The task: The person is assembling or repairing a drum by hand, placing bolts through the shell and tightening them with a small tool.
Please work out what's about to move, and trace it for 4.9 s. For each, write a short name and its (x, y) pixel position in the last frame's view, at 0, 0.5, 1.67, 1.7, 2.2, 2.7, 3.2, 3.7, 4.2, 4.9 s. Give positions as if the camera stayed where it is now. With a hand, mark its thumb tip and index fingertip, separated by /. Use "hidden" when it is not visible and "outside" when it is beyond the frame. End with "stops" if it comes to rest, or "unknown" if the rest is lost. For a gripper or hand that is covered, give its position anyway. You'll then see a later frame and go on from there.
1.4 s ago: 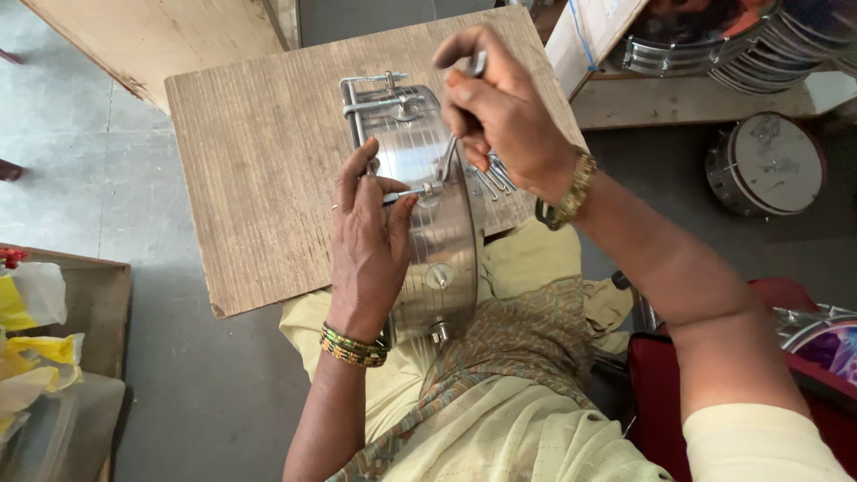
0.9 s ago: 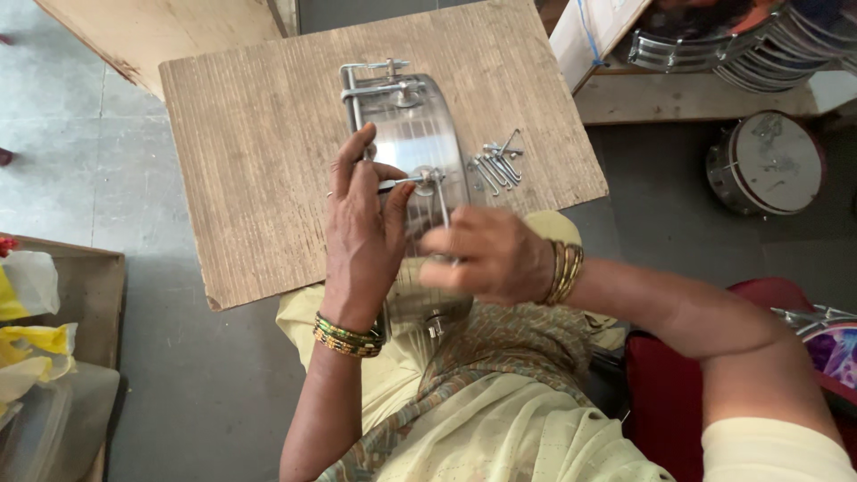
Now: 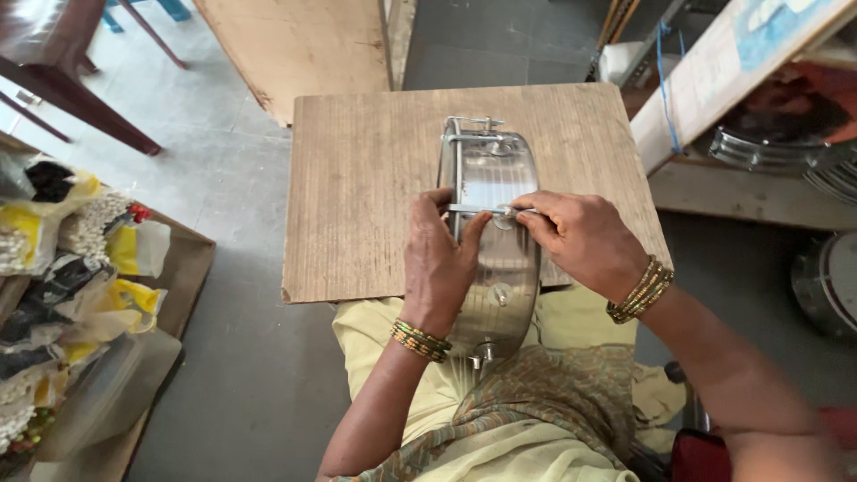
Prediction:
small metal wrench: (522, 212) (520, 208) (520, 193) (519, 193) (518, 190) (516, 188) hidden hidden hidden (520, 197)
metal hook tension rod: (479, 209) (478, 204) (477, 193) stops
left hand: (488, 214)/(448, 193) (487, 207)/(446, 191) (475, 195)/(446, 184) (475, 195)/(446, 184) (478, 194)/(448, 182) (475, 191)/(446, 180) (473, 189)/(443, 177) (474, 190)/(444, 178) (475, 189)/(445, 177) (481, 192)/(444, 175)
right hand: (521, 220)/(517, 203) (517, 219)/(522, 201) (516, 198)/(517, 180) (517, 199)/(520, 180) (513, 197)/(517, 176) (511, 191)/(512, 177) (513, 211)/(509, 176) (517, 233)/(512, 189) (514, 210)/(518, 167) (515, 205)/(518, 188)

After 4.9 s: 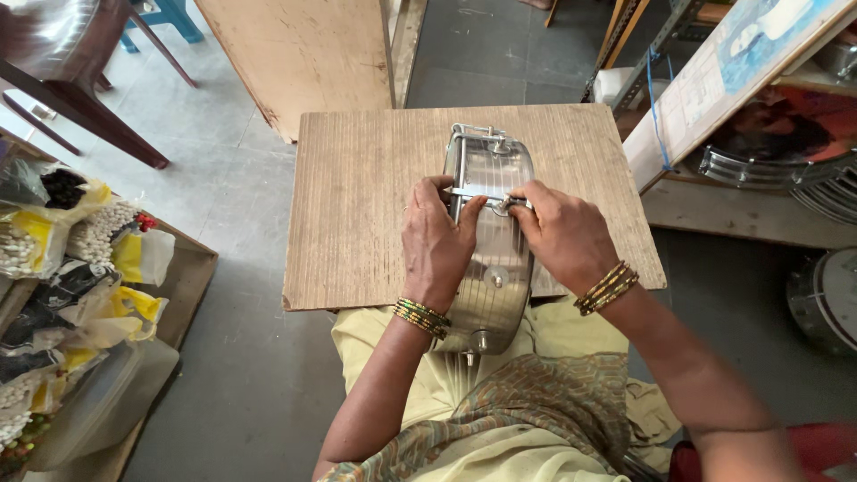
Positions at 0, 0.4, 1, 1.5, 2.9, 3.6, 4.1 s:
steel drum shell: (490, 241) (491, 243) (488, 241) (484, 241) (480, 240) (465, 243) (464, 249)
small metal wrench: (520, 204) (522, 205) (515, 200) (508, 196) (545, 242) (550, 242) hidden
metal hook tension rod: (479, 195) (483, 198) (478, 202) (474, 200) (496, 195) (500, 188) (455, 179)
left hand: (483, 198)/(448, 183) (481, 196)/(446, 193) (463, 193)/(439, 197) (456, 186)/(437, 201) (466, 198)/(452, 192) (452, 205)/(456, 188) (458, 212)/(460, 200)
right hand: (515, 211)/(518, 195) (519, 213)/(517, 194) (510, 209)/(510, 191) (508, 203)/(507, 187) (524, 195)/(520, 179) (528, 190)/(527, 180) (447, 168)/(433, 141)

